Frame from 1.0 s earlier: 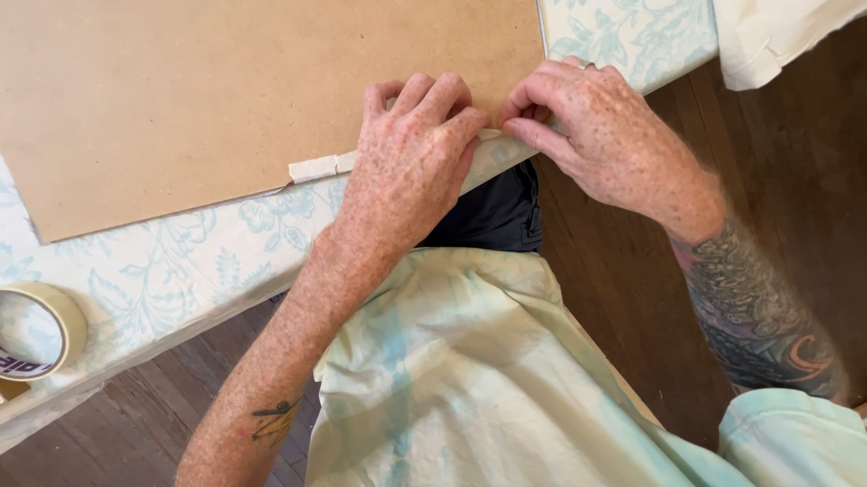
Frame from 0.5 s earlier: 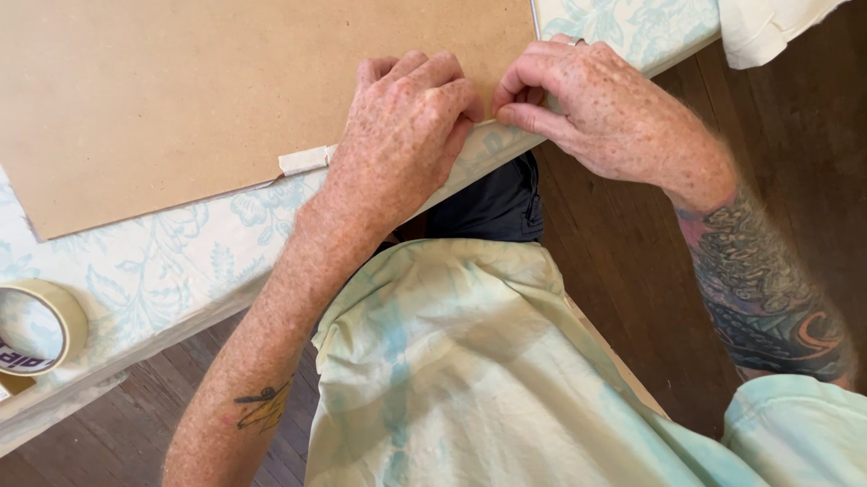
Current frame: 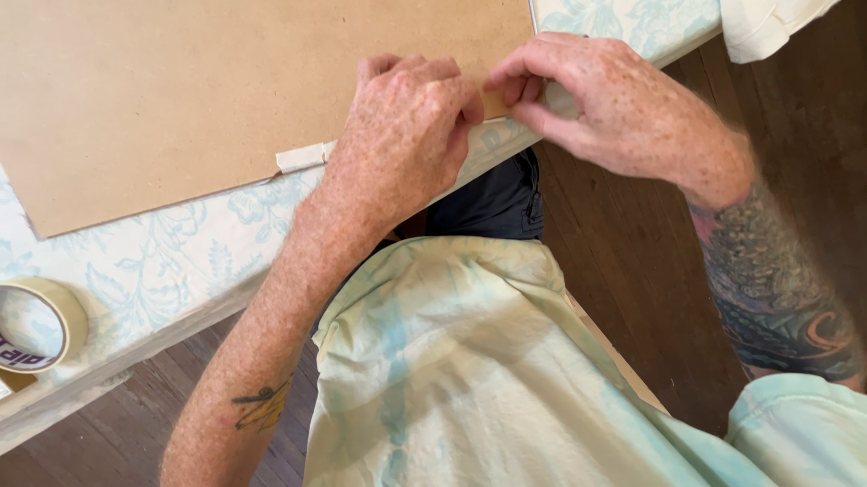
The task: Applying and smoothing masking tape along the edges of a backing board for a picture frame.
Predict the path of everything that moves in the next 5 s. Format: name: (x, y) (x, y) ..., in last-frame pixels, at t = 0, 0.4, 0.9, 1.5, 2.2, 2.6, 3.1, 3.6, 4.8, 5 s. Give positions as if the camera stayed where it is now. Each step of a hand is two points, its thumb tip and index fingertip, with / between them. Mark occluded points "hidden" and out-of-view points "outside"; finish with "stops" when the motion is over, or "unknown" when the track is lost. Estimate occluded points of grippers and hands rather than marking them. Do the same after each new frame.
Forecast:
left hand: (448, 130)/(466, 131) (465, 141)/(466, 117) (460, 117)/(465, 127) (466, 124)/(470, 131) (462, 126)/(471, 134) (461, 128)/(471, 136) (457, 126)/(472, 136) (464, 131)/(473, 140) (468, 131)/(473, 132) (471, 133)/(475, 132)
right hand: (516, 119)/(495, 92) (487, 126)/(495, 106) (491, 114)/(501, 113) (543, 113)/(547, 106) (546, 106)/(556, 107) (548, 113)/(559, 101) (551, 103)/(558, 103) (515, 144)/(520, 114) (487, 138)/(496, 118) (486, 131)/(491, 121)

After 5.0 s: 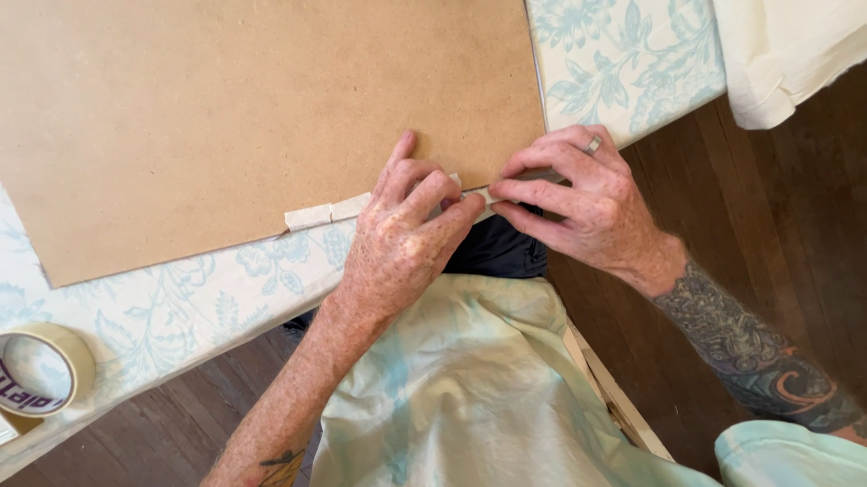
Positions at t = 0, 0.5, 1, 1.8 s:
left hand: (475, 200)/(479, 198) (477, 199)/(473, 197) (476, 193)/(468, 197) (457, 186)/(465, 195)

